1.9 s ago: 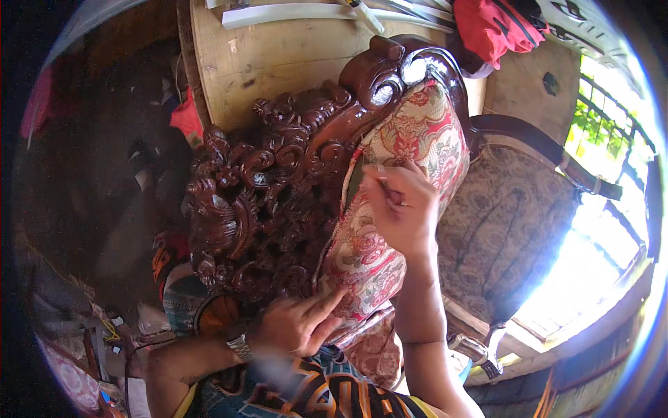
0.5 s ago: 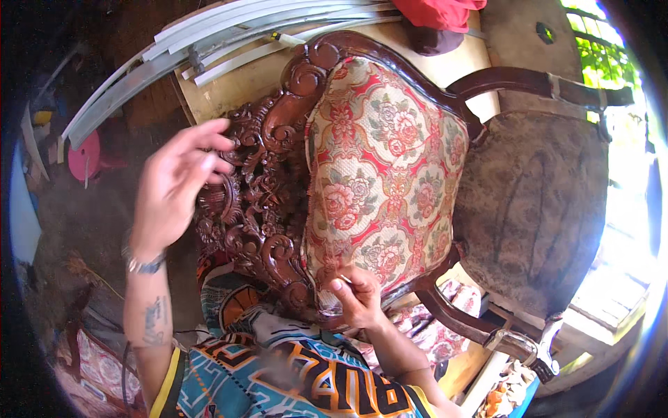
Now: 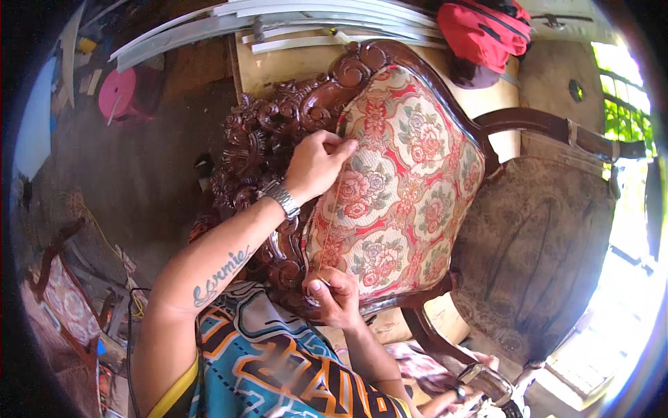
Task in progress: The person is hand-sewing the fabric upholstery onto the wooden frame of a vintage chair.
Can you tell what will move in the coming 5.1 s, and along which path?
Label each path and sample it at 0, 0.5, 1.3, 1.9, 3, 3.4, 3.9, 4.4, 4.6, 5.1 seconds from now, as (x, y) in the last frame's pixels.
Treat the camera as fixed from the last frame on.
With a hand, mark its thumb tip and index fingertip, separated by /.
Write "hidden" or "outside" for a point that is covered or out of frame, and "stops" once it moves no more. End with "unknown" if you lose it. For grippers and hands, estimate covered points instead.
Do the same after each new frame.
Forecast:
curved needle with thread: (318, 282) (324, 289) hidden hidden hidden hidden hidden hidden hidden (375, 132)
left hand: (351, 144)/(340, 147) (353, 141)/(349, 145) (354, 133)/(339, 148) (353, 130)/(336, 136) (326, 138)/(323, 127) (329, 130)/(313, 132) (335, 135)/(323, 138) (337, 151)/(325, 149) (321, 158)/(318, 146) (347, 171)/(341, 167)
right hand: (307, 284)/(305, 285) (312, 287)/(309, 290) (310, 289)/(313, 288) (301, 292)/(306, 289) (346, 113)/(354, 110) (475, 182)/(467, 190) (363, 137)/(377, 142) (360, 133)/(373, 136) (362, 134)/(375, 139) (363, 133)/(377, 140)

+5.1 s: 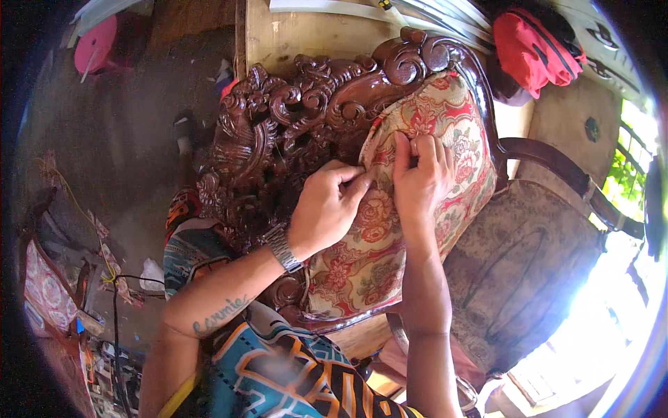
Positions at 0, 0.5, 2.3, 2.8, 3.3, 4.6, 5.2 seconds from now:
curved needle with thread: (411, 139) hidden hidden hidden (407, 107) (395, 116) (418, 99)
left hand: (372, 183)/(362, 171) (381, 185)/(382, 172) (385, 138)/(363, 145) (389, 138)/(368, 140) (389, 138)/(366, 139) (389, 141)/(365, 146) (399, 193)/(379, 151)
right hand: (396, 136)/(411, 149) (401, 147)/(411, 146) (441, 147)/(437, 150) (424, 115)/(425, 116) (411, 112)/(418, 111) (397, 116)/(411, 117) (414, 108)/(424, 88)

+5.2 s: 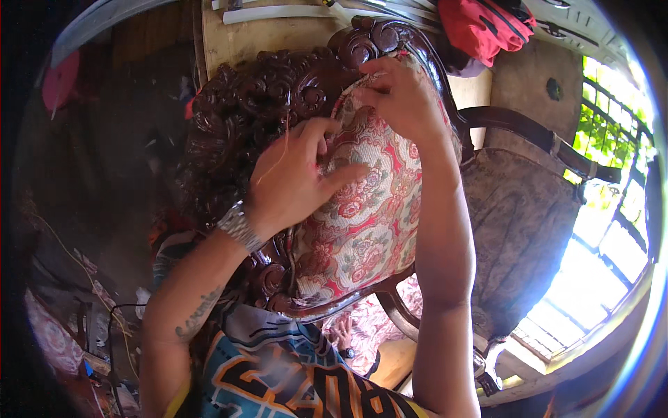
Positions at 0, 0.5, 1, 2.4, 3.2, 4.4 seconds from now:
curved needle with thread: (365, 79) (402, 47) (337, 110) hidden hidden hidden
red thread scrap: hidden hidden hidden hidden (320, 36) (298, 24)
left hand: (358, 166)/(334, 131) outside (134, 72)/(151, 67) (300, 233)/(317, 186) outside/(319, 3) (314, 171)/(312, 162)
right hand: (363, 88)/(370, 69) (396, 56)/(398, 35) (327, 118)/(334, 116) (339, 226)/(340, 232) (345, 184)/(353, 205) (289, 253)/(303, 265)

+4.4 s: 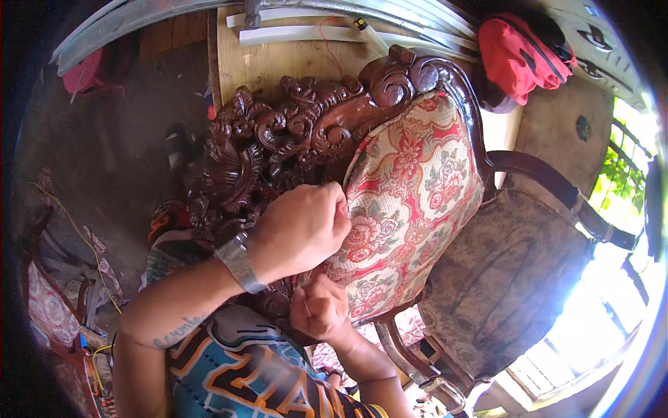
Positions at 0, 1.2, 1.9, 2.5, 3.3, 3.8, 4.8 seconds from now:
curved needle with thread: hidden (396, 271) (407, 143) (355, 140) (374, 133) (398, 143) (379, 133)
left hand: (331, 208)/(331, 198) (326, 199)/(342, 177) (344, 192)/(361, 159) (362, 195)/(362, 187) (350, 202)/(361, 161) stops
right hand: (295, 285)/(308, 301) (422, 273)/(404, 270) (414, 152)/(406, 148) (363, 141)/(366, 132) (384, 136)/(400, 136) (402, 145)/(409, 143) (392, 130)/(396, 133)

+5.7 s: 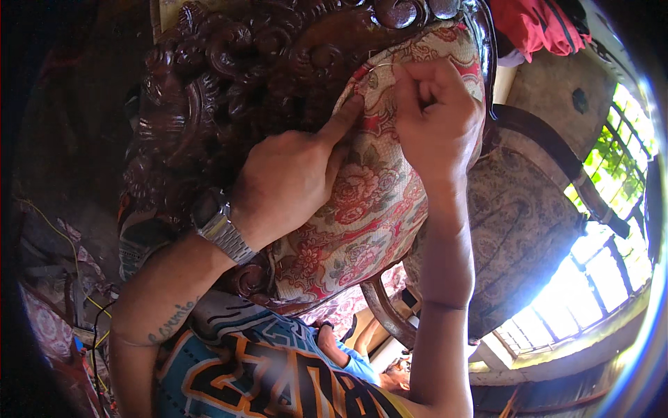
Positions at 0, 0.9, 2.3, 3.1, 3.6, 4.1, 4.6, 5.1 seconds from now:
curved needle with thread: (382, 65) (376, 67) (366, 70) (363, 82) (347, 72) (351, 81) (355, 90) (358, 98)
right hand: (399, 77)/(409, 80) (394, 68)/(398, 69) (372, 65)/(387, 57) (362, 110)/(365, 89) (341, 97)/(357, 88) (366, 364)/(369, 356) (318, 343)/(334, 340) (357, 105)/(402, 101)

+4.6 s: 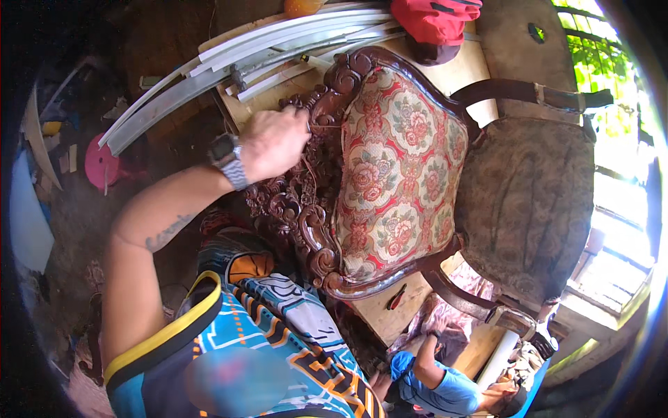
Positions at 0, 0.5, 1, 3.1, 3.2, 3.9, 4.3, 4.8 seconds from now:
curved needle with thread: (346, 131) (351, 135) (360, 139) (359, 196) (361, 198) (417, 190) (450, 185) (359, 108)
left hand: (311, 140)/(302, 135) (331, 200)/(331, 184) (349, 212)/(345, 191) (352, 270)/(355, 229) (346, 274)/(355, 235) (352, 145)/(340, 135) (362, 150)/(345, 141) (363, 153)/(352, 150)
right hand: (398, 333)/(412, 328) (352, 139)/(373, 124) (358, 144)/(362, 138) (377, 188)/(373, 201) (377, 191)/(375, 205) (397, 239)/(386, 240) (447, 185)/(442, 175) (364, 111)/(367, 107)

